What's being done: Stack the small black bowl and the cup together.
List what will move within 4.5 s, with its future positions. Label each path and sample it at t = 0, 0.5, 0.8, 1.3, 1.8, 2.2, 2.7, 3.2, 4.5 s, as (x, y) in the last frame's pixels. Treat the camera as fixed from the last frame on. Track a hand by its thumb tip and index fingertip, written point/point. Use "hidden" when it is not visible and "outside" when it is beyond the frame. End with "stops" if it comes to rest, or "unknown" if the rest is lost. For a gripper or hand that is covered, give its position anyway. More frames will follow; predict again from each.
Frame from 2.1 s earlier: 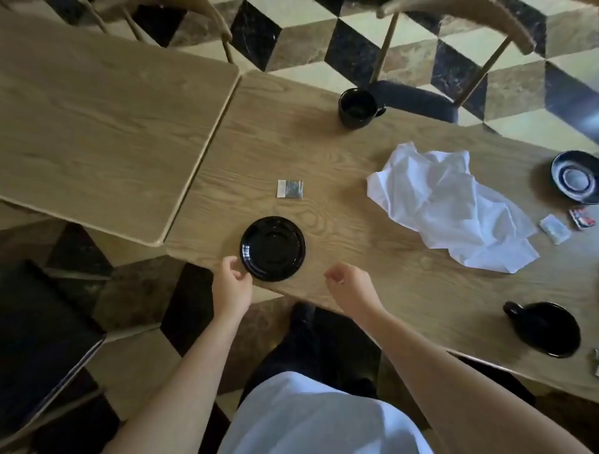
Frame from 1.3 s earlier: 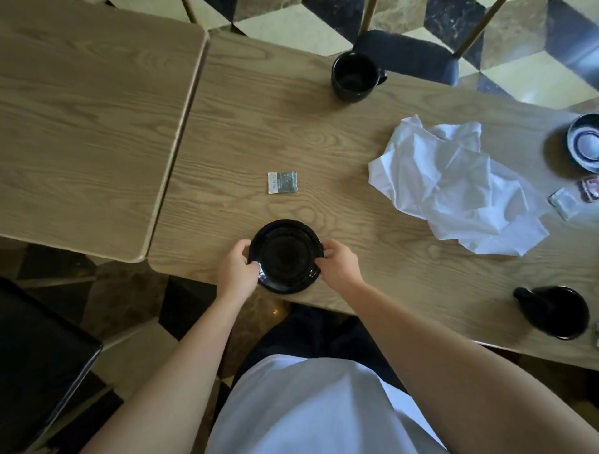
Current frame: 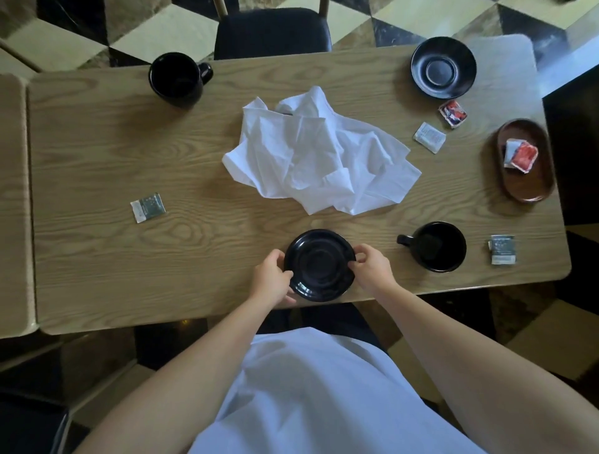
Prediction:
matte black saucer: (443, 67) (443, 67) (443, 67) (443, 67) (439, 72) (426, 60) (318, 46) (295, 70) (297, 68)
left hand: (286, 273)/(289, 263) (255, 228)/(253, 234) (190, 138)/(199, 140) (331, 82)/(335, 74) (414, 69)/(415, 62) (394, 62)/(397, 55) (286, 53)/(285, 43) (264, 75)/(262, 69) (422, 229)/(397, 218)
right hand: (351, 263)/(348, 253) (343, 213)/(342, 211) (273, 115)/(270, 113) (393, 99)/(391, 98) (470, 80)/(477, 83) (454, 70)/(453, 66) (351, 57)/(348, 53) (330, 74)/(326, 78) (450, 224)/(459, 221)

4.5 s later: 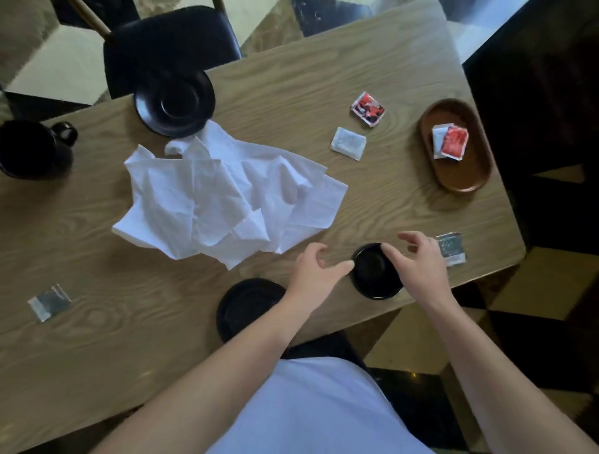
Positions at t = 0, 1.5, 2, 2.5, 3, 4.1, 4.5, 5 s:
black cup with handle: (377, 271) (274, 328) (269, 317) (268, 321) (272, 320) stops
black cup with handle: (33, 150) (33, 150) (33, 150) (33, 150) (33, 150) (52, 142) (138, 77) (171, 85)
left hand: (352, 262)/(330, 247) (244, 350)/(226, 346) (239, 334)/(221, 337) (208, 318)/(206, 331) (76, 239)/(81, 240) (40, 163)/(40, 146) (117, 97)/(115, 80) (149, 101)/(150, 88)
right hand: (383, 246)/(396, 236) (289, 332)/(277, 318) (286, 319)/(272, 309) (271, 312)/(276, 300) (147, 206)/(148, 209) (65, 131)/(73, 129) (157, 72)/(178, 81) (190, 82)/(200, 88)

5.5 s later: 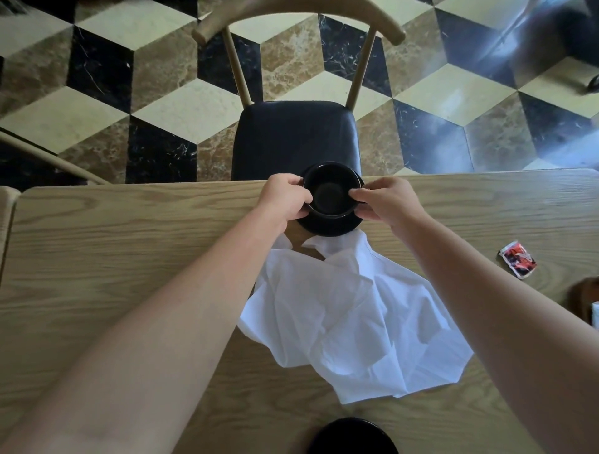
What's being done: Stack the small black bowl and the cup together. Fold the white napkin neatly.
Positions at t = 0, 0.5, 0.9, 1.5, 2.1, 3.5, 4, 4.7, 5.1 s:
white cloth napkin: (316, 316) (316, 316) (325, 311) (335, 334) outside outside outside hidden outside
left hand: (309, 202)/(311, 186) (309, 194)/(300, 186) (325, 304)/(327, 310) (321, 303)/(331, 309) unknown
right hand: (351, 193)/(358, 194) (360, 185)/(379, 191) (356, 299)/(367, 283) (399, 440)/(420, 446) outside outside outside unknown

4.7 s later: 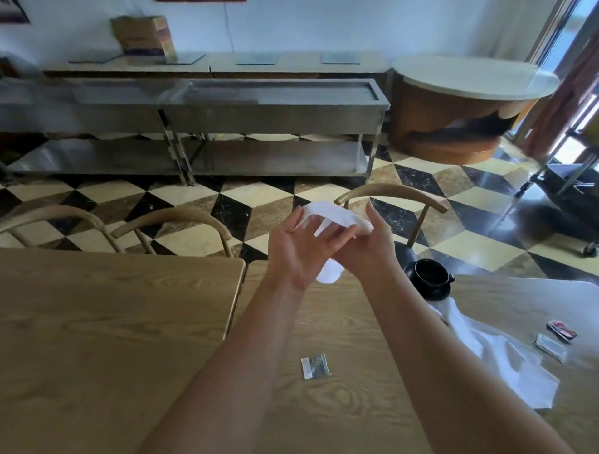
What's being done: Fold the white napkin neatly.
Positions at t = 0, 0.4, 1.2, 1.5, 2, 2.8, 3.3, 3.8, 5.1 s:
white cloth napkin: (329, 223) (330, 241) (315, 304) (308, 347) (300, 367) (304, 326) stops
left hand: (310, 212)/(326, 215) (250, 214)/(257, 211) (237, 305)/(244, 306) (234, 394)/(239, 404) (212, 419)/(211, 421) (241, 298)/(238, 300) (246, 290)/(244, 294) (248, 291)/(243, 296) (234, 344)/(231, 358)
right hand: (361, 206)/(331, 215) (377, 193)/(381, 198) (396, 317)/(399, 314) (388, 395)/(388, 392) (389, 434)/(393, 433) (371, 302)/(371, 309) (369, 299)/(370, 307) (369, 298)/(371, 311) (363, 364)/(367, 372)

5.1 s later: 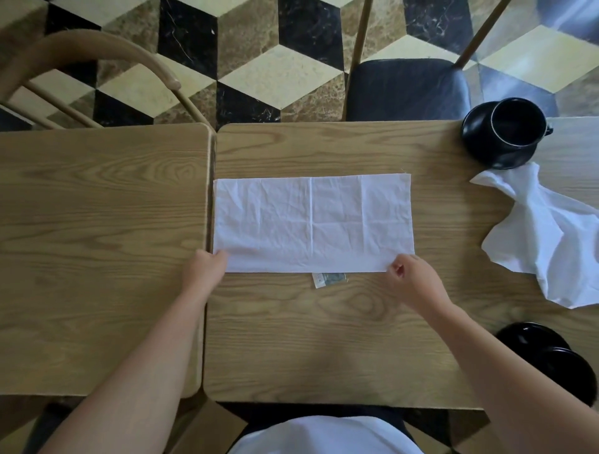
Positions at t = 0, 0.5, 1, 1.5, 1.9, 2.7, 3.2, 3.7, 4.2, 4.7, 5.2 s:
white cloth napkin: (313, 224) (312, 224) (311, 225) (314, 260) (332, 307) (334, 129) (324, 306) (320, 310) (323, 266) (320, 245) (319, 240)
left hand: (219, 256)/(221, 271) (281, 267)/(280, 271) (360, 273)/(365, 291) (275, 285)/(276, 267) (261, 310)/(284, 292) (202, 134)/(200, 109) (281, 395)/(278, 396) (269, 362)/(273, 358) (270, 248)/(269, 248) (269, 206)/(272, 211) (304, 254)/(307, 257)
right hand: (391, 268)/(395, 276) (384, 199)/(384, 192) (356, 204)/(360, 207) (355, 212)/(345, 225) (409, 305)/(399, 325) (467, 116)/(458, 96) (370, 391)/(371, 393) (375, 370)/(370, 358) (380, 252)/(379, 265) (366, 203)/(373, 213) (326, 265)/(324, 262)

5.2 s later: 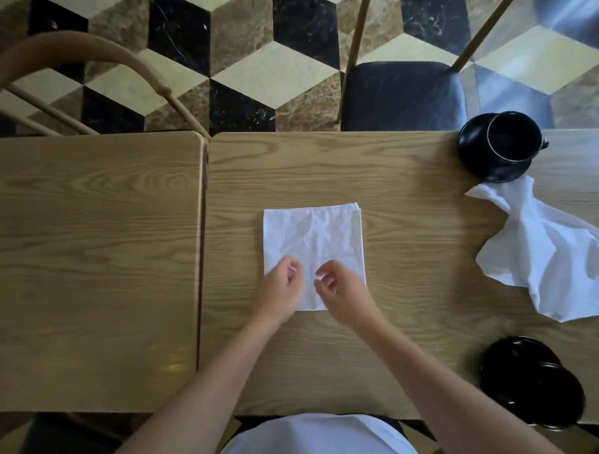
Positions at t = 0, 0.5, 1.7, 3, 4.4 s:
white cloth napkin: (314, 255) (314, 258) (317, 293) (319, 322) (314, 322)
left hand: (298, 270)/(301, 273) (300, 304)/(299, 315) (270, 321)/(267, 328) (274, 300)/(275, 303) (271, 322)/(269, 326)
right hand: (320, 281)/(318, 278) (313, 315)/(307, 315) (371, 314)/(378, 325) (375, 312)/(368, 316) (345, 304)/(344, 293)

